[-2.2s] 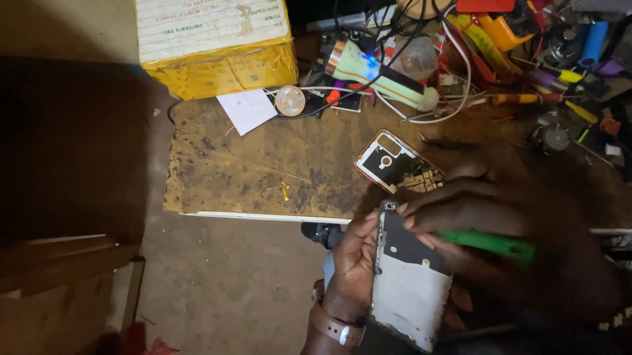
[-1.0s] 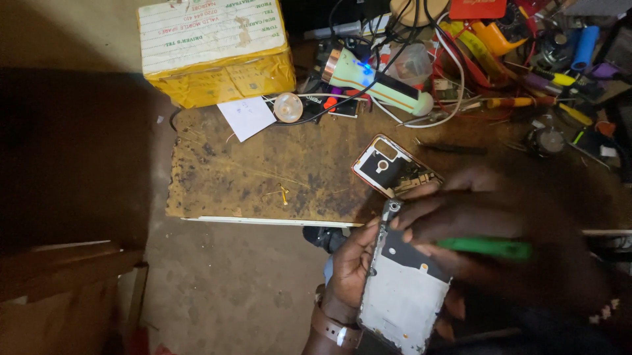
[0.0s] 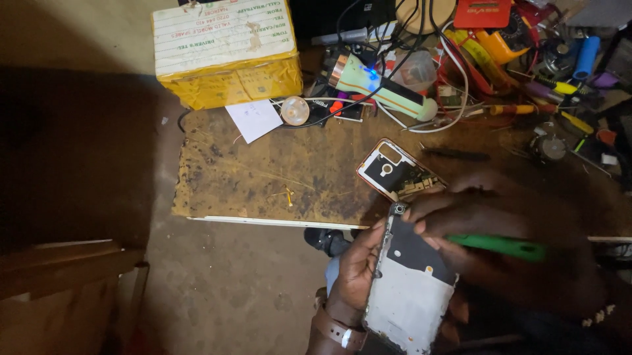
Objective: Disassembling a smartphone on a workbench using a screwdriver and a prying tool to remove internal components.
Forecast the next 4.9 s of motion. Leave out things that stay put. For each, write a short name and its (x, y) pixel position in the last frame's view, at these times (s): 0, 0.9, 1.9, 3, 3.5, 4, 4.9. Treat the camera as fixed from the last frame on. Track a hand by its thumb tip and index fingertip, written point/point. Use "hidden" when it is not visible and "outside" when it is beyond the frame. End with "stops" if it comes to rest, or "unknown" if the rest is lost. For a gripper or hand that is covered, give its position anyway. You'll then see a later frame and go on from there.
grey and black smartphone chassis: (412, 279) (406, 275) (406, 274) (406, 272) (409, 267) (412, 265) (408, 260)
green-handled screwdriver: (482, 243) (464, 256) (456, 243) (439, 252) (457, 220) (462, 223) (450, 223)
left hand: (380, 231)/(389, 220) (377, 244)/(381, 221) (387, 253)/(376, 222) (371, 206)/(418, 172) (372, 214)/(416, 172) (374, 259)/(376, 217) (375, 208)/(410, 173)
right hand: (437, 240)/(424, 238) (423, 265)/(411, 255) (413, 255)/(405, 239) (397, 269)/(394, 265) (417, 232)/(407, 215) (401, 223)/(401, 216) (395, 229)/(396, 221)

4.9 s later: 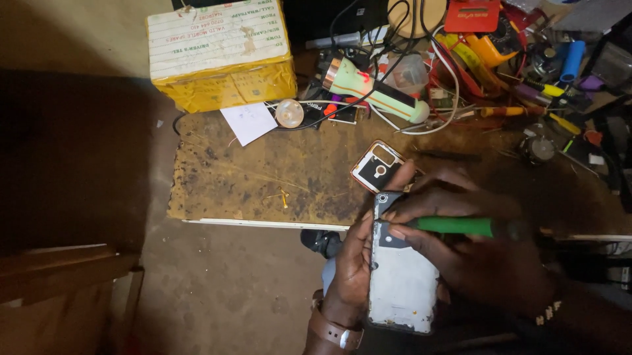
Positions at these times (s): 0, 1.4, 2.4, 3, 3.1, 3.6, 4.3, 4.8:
green-handled screwdriver: (446, 225) (434, 218) (437, 223) (440, 253) (438, 255) (439, 242) (443, 237) (437, 238)
left hand: (372, 210)/(407, 175) (371, 215)/(411, 170) (380, 210)/(410, 177) (374, 216)/(393, 198) (375, 222)/(387, 199) (372, 203)/(408, 166) (373, 211)/(399, 191) (371, 205)/(407, 167)
right hand: (392, 231)/(393, 223) (393, 230)/(391, 222) (389, 238)/(397, 232) (391, 262)/(391, 255) (395, 269)/(396, 259) (387, 247)/(388, 243) (386, 244)/(390, 241) (383, 247)/(385, 245)

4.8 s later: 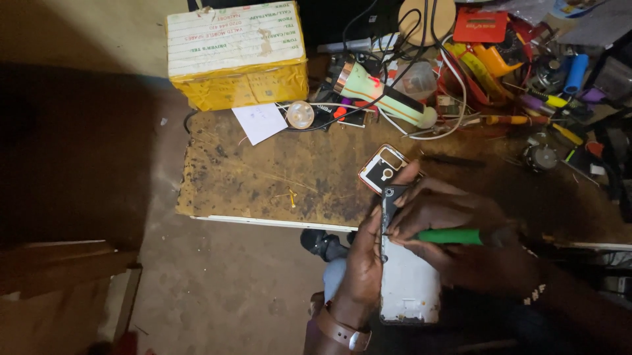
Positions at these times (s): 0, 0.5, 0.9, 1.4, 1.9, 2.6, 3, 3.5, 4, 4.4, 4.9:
green-handled screwdriver: (445, 237) (442, 221) (440, 220) (442, 228) (443, 229) (449, 216) (443, 228) (438, 213) (445, 214) (443, 219) (443, 219)
left hand: (380, 204)/(414, 169) (386, 204)/(415, 170) (382, 204)/(416, 167) (379, 205)/(416, 170) (380, 210)/(403, 199) (381, 205)/(416, 169) (381, 209)/(404, 189) (379, 211)/(401, 198) (379, 212)/(401, 198) (381, 203)/(415, 171) (378, 211)/(399, 194)
right hand: (391, 245)/(394, 243) (391, 234)/(396, 230) (388, 232)/(400, 226) (393, 238)/(398, 235) (391, 234)/(399, 236) (398, 227)/(405, 226) (391, 232)/(396, 234) (394, 224)/(402, 222) (396, 224)/(406, 224) (389, 229)/(399, 227) (388, 226)/(399, 226)

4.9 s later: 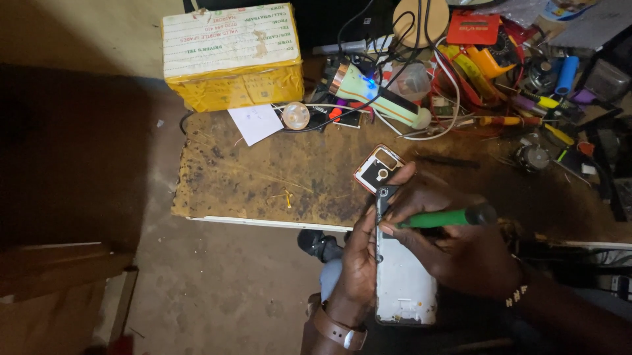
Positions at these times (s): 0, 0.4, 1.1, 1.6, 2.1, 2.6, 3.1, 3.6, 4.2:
grey and black smartphone chassis: (406, 255) (406, 255) (408, 254) (406, 256) (383, 240) (393, 217) (405, 218) (397, 231) (397, 231)
green-handled screwdriver: (434, 219) (433, 219) (433, 214) (432, 220) (553, 172) (427, 214) (433, 215) (414, 233) (421, 224)
left hand: (372, 212)/(393, 195) (374, 209)/(403, 187) (375, 215)/(395, 199) (372, 214)/(393, 203) (345, 205)/(373, 184) (325, 197)/(332, 153) (369, 200)/(370, 197) (358, 201)/(364, 211) (338, 195)/(365, 215)
right hand: (381, 226)/(391, 226) (384, 229)/(389, 225) (386, 221)/(395, 218) (380, 227)/(389, 226) (557, 205)/(499, 182) (408, 227)/(407, 197) (414, 226)/(424, 220) (407, 248)/(404, 231) (404, 236)/(420, 239)

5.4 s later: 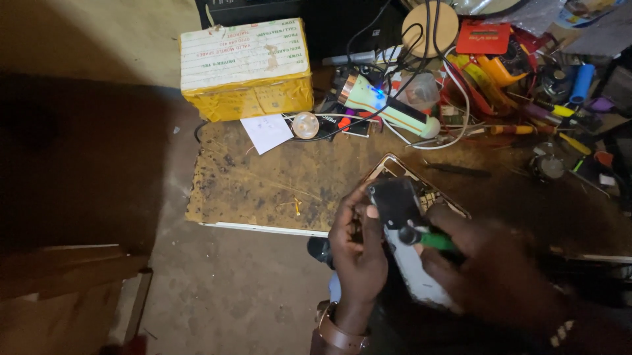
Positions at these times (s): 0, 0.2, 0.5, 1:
grey and black smartphone chassis: (412, 243) (403, 249) (391, 255) (406, 242)
green-handled screwdriver: (434, 241) (421, 250) (405, 260) (434, 233)
left hand: (369, 208)/(370, 182) (361, 210)/(365, 186) (350, 210)/(362, 193) (340, 209)/(369, 191)
right hand: (423, 257)/(418, 228) (410, 264)/(421, 257) (400, 270)/(402, 261) (416, 243)/(426, 246)

